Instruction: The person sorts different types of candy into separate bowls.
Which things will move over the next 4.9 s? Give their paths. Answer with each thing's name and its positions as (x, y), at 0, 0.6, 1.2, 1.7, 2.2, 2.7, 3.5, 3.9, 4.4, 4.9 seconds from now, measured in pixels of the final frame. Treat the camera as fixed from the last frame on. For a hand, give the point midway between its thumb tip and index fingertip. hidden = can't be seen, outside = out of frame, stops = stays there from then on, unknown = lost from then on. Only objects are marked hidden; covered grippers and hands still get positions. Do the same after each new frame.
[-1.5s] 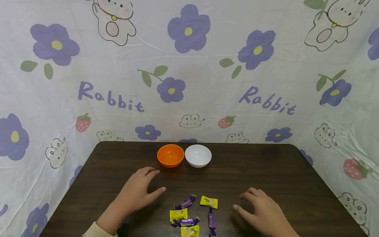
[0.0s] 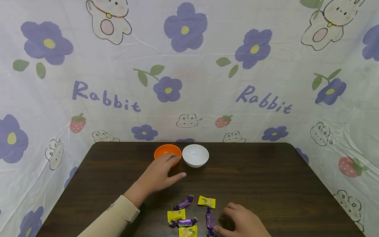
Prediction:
purple wrapped candy: (210, 221) (210, 221) (210, 221) (210, 221) (207, 220) (206, 220) (213, 206) (218, 190) (214, 173) (210, 160)
left hand: (186, 162) (193, 153) (195, 150) stops
right hand: (218, 215) (215, 217) (212, 216) (210, 216) (213, 217) (211, 215) (217, 201) (221, 186) (218, 171) (214, 159)

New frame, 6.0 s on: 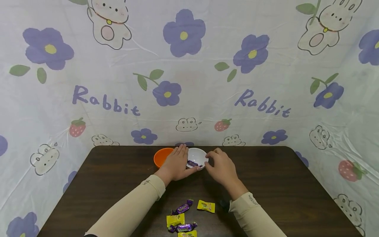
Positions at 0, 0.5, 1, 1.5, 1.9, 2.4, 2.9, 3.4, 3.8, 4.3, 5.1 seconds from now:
purple wrapped candy: (183, 209) (183, 209) (183, 209) (183, 209) (183, 209) (180, 209) (185, 204) (199, 194) (207, 188) (215, 176) (211, 162)
right hand: (207, 156) (206, 163) (200, 176) (193, 191) (189, 197) (188, 200) (192, 196) (204, 188) (212, 183) (218, 173) (214, 161)

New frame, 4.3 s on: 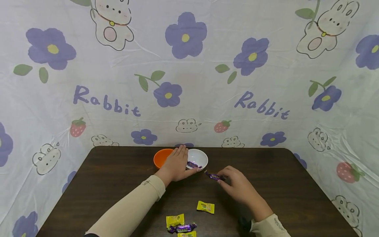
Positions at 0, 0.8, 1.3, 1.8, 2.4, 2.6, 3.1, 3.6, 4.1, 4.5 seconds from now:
purple wrapped candy: (214, 177) (211, 163) (204, 163) (197, 166) stops
right hand: (217, 174) (214, 162) (208, 160) (206, 158) (209, 162) (209, 165) (204, 175) (199, 190) (193, 207) (192, 215)

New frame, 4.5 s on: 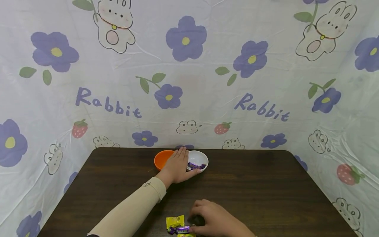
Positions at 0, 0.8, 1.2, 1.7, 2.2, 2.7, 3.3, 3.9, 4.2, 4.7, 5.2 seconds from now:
purple wrapped candy: (183, 230) (183, 230) (183, 230) (184, 230) (184, 228) (187, 223) (197, 206) (206, 186) (210, 179) (211, 169) (209, 164)
right hand: (192, 216) (191, 218) (191, 219) (191, 219) (191, 217) (195, 213) (203, 198) (210, 182) (214, 176) (215, 167) (213, 162)

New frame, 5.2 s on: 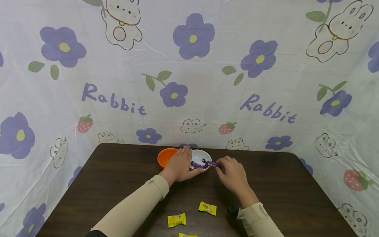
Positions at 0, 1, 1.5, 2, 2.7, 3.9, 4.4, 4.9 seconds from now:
purple wrapped candy: (212, 164) (203, 163) (199, 165) stops
right hand: (217, 162) (211, 159) (211, 161) (214, 168) (217, 178) (223, 189) stops

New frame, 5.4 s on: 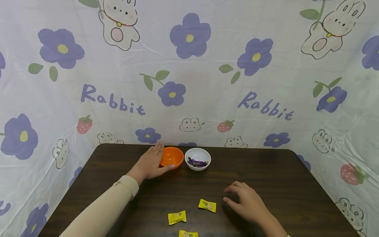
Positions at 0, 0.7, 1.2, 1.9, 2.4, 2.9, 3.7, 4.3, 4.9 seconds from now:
yellow wrapped candy: (207, 205) (207, 205) (207, 205) (207, 205) (207, 205) (202, 206) (194, 202) (190, 191) (188, 180)
right hand: (223, 189) (221, 192) (218, 195) (213, 200) (208, 200) (203, 201) (197, 196) (193, 186) (191, 177)

